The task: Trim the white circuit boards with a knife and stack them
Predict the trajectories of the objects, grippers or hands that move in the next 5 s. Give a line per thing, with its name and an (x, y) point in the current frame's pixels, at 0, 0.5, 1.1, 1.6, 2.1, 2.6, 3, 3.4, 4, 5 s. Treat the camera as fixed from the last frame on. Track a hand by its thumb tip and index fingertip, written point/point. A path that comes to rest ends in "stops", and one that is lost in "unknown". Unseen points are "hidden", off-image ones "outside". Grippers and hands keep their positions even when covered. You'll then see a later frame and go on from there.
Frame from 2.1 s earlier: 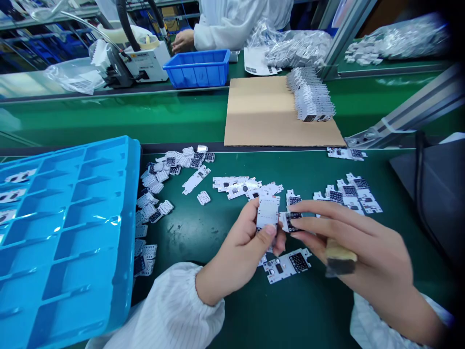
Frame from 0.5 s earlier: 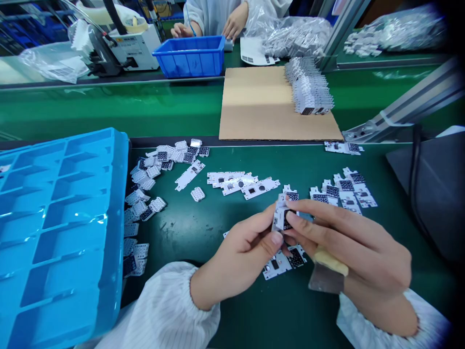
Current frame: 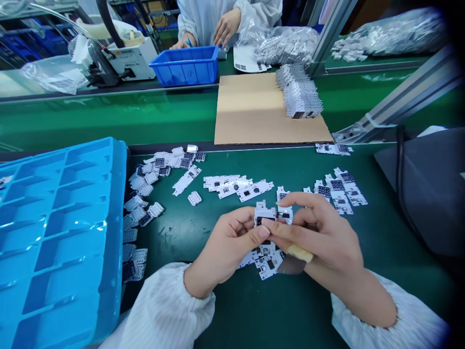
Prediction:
knife with tape-wrapped handle: (296, 258) (326, 241) hidden hidden (287, 241) (288, 228) (307, 200) (291, 219) (297, 189) (340, 203)
white circuit board: (264, 223) (259, 236) (264, 245) (261, 245) (266, 241) (262, 239) (244, 224) (267, 230) (275, 213) (279, 204)
small black-and-white display piece: (265, 222) (252, 219) (263, 231) (262, 231) (267, 236) (264, 228) (244, 212) (272, 224) (281, 204) (281, 204)
left hand: (272, 224)/(282, 220) (262, 214)/(265, 218) (269, 224)/(274, 231) (269, 224)/(272, 233) (277, 234)/(268, 248) (271, 220)/(269, 234) (249, 205)/(244, 224) (280, 234)/(274, 236) (249, 238)/(241, 228) (253, 208)/(266, 211)
right hand: (275, 225)/(271, 221) (282, 224)/(287, 205) (296, 219)/(302, 223) (298, 217)/(301, 223) (297, 234)/(302, 242) (299, 219)/(303, 221) (310, 201)/(310, 208) (275, 226)/(278, 228) (280, 195)/(286, 181) (300, 210)/(295, 202)

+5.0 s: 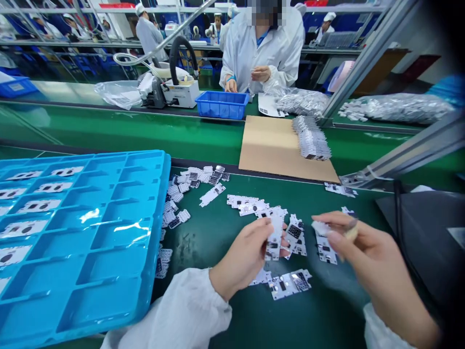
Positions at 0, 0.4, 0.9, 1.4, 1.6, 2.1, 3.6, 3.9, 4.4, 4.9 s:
knife with tape-wrapped handle: (350, 233) (319, 245) (313, 254) (320, 264) (321, 266) (319, 266) (312, 244) (307, 244) (305, 259) (353, 226)
white circuit board: (274, 238) (287, 249) (279, 244) (289, 242) (289, 242) (291, 243) (282, 256) (282, 256) (285, 263) (270, 247)
small black-and-white display piece: (321, 229) (296, 246) (293, 240) (297, 245) (297, 247) (296, 246) (279, 245) (280, 246) (283, 256) (270, 234)
left hand: (279, 226)/(289, 231) (300, 243)/(302, 253) (293, 237)/(297, 239) (298, 249)/(316, 250) (298, 251)/(316, 244) (303, 255)/(319, 248) (294, 242)/(294, 246) (293, 241)/(292, 249) (297, 252)/(292, 264) (282, 234)/(283, 243)
right hand: (318, 235)/(312, 228) (292, 243)/(302, 250) (298, 241)/(297, 234) (300, 243)/(300, 239) (302, 244)/(300, 239) (306, 243)/(301, 239) (311, 240)/(313, 246) (311, 239)/(314, 246) (312, 250)/(321, 264) (344, 230)/(348, 238)

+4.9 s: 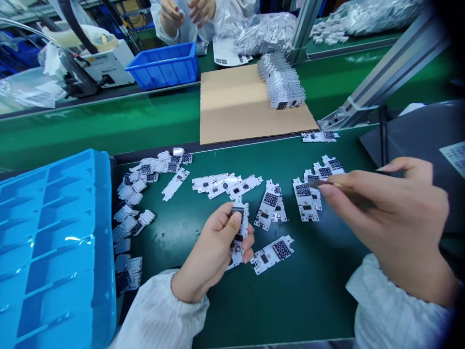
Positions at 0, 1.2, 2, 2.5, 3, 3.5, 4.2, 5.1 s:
knife with tape-wrapped handle: (323, 182) (306, 151) (140, 224) (299, 208) (294, 213) (293, 230) (312, 250) (289, 252)
white circuit board: (238, 231) (287, 171) stops
white circuit board: (233, 260) (220, 274) outside (204, 281) (245, 224) (239, 225) (253, 231) (256, 231)
small black-and-white display piece: (237, 214) (291, 160) stops
small black-and-white display piece: hidden hidden hidden (272, 204) (262, 220) (259, 219) (273, 225) (262, 225)
left hand: (247, 212)/(248, 223) (255, 257)/(242, 239) outside (213, 252)/(245, 246) (262, 222)/(262, 217) (257, 219)/(259, 221) (266, 237)/(267, 198) (263, 231)/(273, 235)
right hand: (313, 190)/(320, 197) (291, 159)/(304, 168) (146, 229)/(140, 220) (267, 194)/(254, 191) (265, 210)/(266, 217) (268, 222)/(256, 210) (280, 231)/(270, 218) (270, 228)/(260, 220)

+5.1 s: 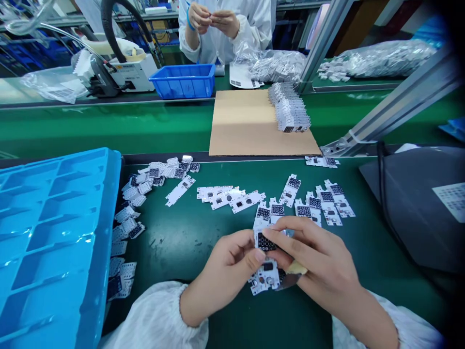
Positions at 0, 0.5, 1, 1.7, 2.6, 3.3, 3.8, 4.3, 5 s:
knife with tape-wrapped handle: (292, 272) (330, 251) (280, 243) (284, 260) (310, 211) (303, 200) (245, 191) (242, 213) (192, 160)
white circuit board: (262, 247) (256, 256) (258, 259) (259, 275) (252, 239) hidden hidden hidden (234, 249)
white circuit board: (248, 201) (248, 201) (248, 201) (248, 201) (248, 201) (248, 201) (243, 204) (217, 223) (206, 229)
small black-and-white display piece: (266, 241) (251, 242) (254, 248) (262, 262) (252, 241) hidden hidden hidden (237, 247)
left hand: (268, 248)/(276, 254) (259, 239)/(263, 242) (265, 245)/(264, 248) (275, 258)/(268, 265) (258, 244)/(257, 247) (262, 262)/(257, 251) (258, 252)/(260, 260) (207, 211)/(221, 224) (208, 224)/(211, 217)
right hand: (274, 245)/(265, 236) (295, 235)/(292, 218) (285, 235)/(291, 239) (285, 254)/(301, 260) (308, 213)/(307, 217) (298, 200)/(297, 209) (244, 206)/(243, 193) (232, 213)/(234, 220) (182, 170)/(192, 168)

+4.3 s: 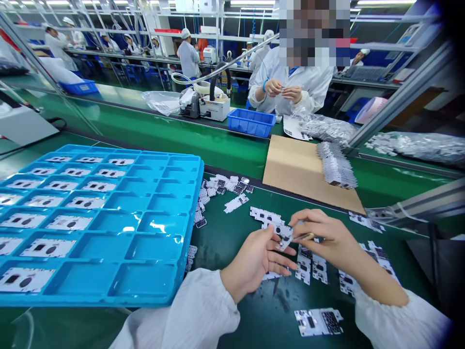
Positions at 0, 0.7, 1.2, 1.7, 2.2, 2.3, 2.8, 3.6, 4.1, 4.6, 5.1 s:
knife with tape-wrapped handle: (304, 238) (257, 182) (245, 189) (287, 207) (333, 279) (333, 281) (344, 295) (327, 300) (360, 278) (328, 265) (315, 268)
white circuit board: (284, 238) (266, 240) (256, 234) (260, 236) (298, 256) (301, 258) (309, 261) (302, 270) (297, 269) (294, 265) (295, 265)
small black-and-white display piece: hidden hidden (243, 182) (277, 204) (311, 256) (312, 258) (318, 261) (305, 264) (297, 260) stops
left hand: (279, 226)/(283, 240) (266, 237)/(268, 232) (260, 234)/(259, 233) (267, 234)/(270, 239) (298, 252)/(309, 243) (303, 256)/(313, 245) (312, 263)/(319, 246) (313, 267)/(306, 275) (301, 254)/(302, 265) (301, 253)/(297, 264) (302, 254)/(297, 263)
right hand: (295, 235)/(294, 241) (248, 187)/(253, 188) (242, 196)/(245, 195) (280, 210)/(276, 207) (313, 259)/(310, 249) (315, 259)/(311, 251) (322, 266)/(320, 257) (315, 268)/(312, 267) (327, 263)/(325, 255) (324, 261)/(330, 270) (318, 261)/(328, 268)

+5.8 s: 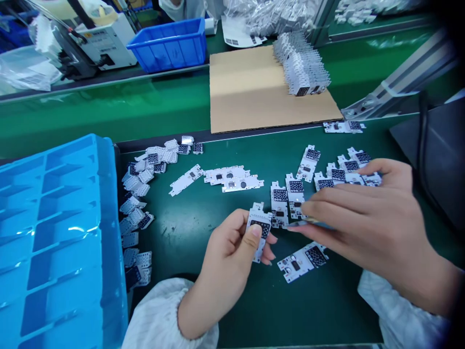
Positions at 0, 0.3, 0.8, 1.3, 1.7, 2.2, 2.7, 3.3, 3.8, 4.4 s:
knife with tape-wrapped handle: (302, 222) (288, 254) (305, 257) (306, 260) (306, 231) (291, 225) (286, 228) (283, 227) (284, 208) (246, 176)
white circuit board: (257, 232) (261, 227) (270, 224) (264, 234) (258, 237) (261, 244) (261, 245) (261, 242) (236, 231) (259, 231)
small black-and-white display piece: (259, 228) (267, 231) (276, 224) (263, 231) (251, 226) (258, 231) (259, 231) (260, 230) (232, 216) hidden
left hand: (264, 220)/(267, 233) (272, 228)/(281, 228) (273, 235)/(289, 207) (266, 226)/(275, 227) (258, 217)/(265, 226) (268, 223)/(267, 233) (268, 225)/(269, 235) (271, 224)/(268, 236) (242, 209)/(240, 222) (252, 223)/(253, 224)
right hand: (293, 219)/(308, 218) (283, 223)/(274, 221) (284, 225)/(276, 215) (278, 237)/(272, 215) (292, 243)/(285, 208) (288, 218)/(302, 219) (288, 219)/(299, 220) (296, 218)/(301, 228) (288, 207)/(286, 210) (245, 188)/(241, 175)

